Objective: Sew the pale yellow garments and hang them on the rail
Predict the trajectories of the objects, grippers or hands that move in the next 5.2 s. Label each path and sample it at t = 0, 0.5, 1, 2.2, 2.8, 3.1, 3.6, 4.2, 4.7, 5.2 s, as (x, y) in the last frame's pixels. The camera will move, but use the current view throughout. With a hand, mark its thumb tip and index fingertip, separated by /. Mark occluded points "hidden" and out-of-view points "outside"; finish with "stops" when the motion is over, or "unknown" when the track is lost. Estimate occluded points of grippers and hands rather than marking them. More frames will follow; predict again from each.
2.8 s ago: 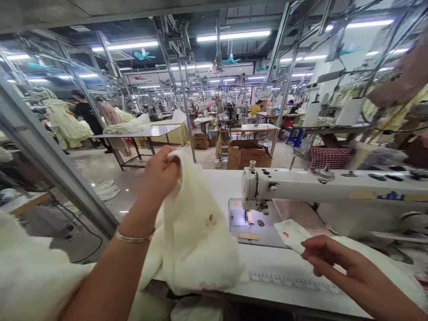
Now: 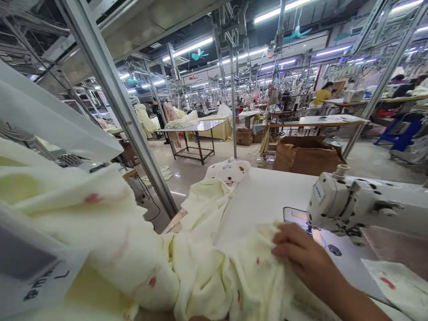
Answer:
pale yellow printed garment: (244, 272) (252, 256) (241, 237) (243, 246) (239, 248) (239, 245) (243, 250) (243, 243) (243, 239) (249, 242)
right hand: (285, 247)/(279, 261) (295, 257)/(282, 246) (266, 279)/(257, 251) (249, 219)/(239, 212) (242, 218)/(236, 211) (274, 203)/(268, 193) (273, 299)/(257, 265) (258, 311)/(244, 270) (261, 311)/(244, 291) (285, 304)/(269, 266)

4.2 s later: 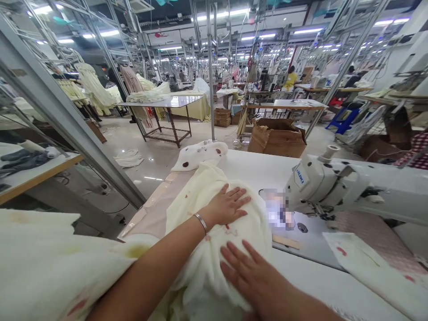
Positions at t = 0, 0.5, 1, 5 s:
left hand: (247, 212)/(250, 198) (245, 207)/(247, 193) (204, 184)/(200, 179) unknown
right hand: (232, 311)/(218, 267) (235, 310)/(217, 292) (260, 298)/(245, 261) unknown

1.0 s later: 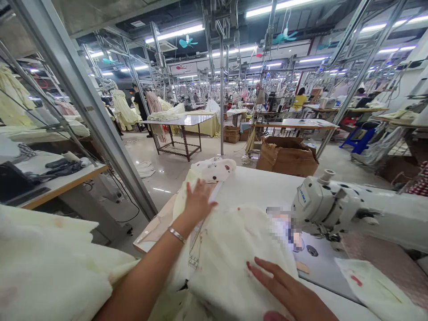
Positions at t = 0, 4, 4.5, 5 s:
pale yellow printed garment: (231, 250) hidden (164, 246) (236, 277)

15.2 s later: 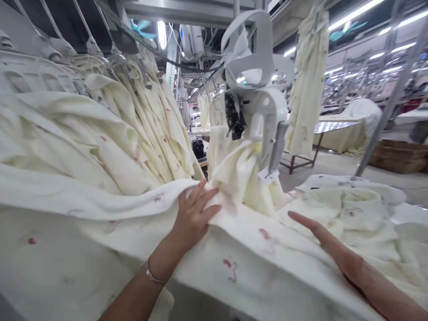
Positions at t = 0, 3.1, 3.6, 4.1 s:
pale yellow printed garment: (201, 245) hidden (34, 238) (104, 208)

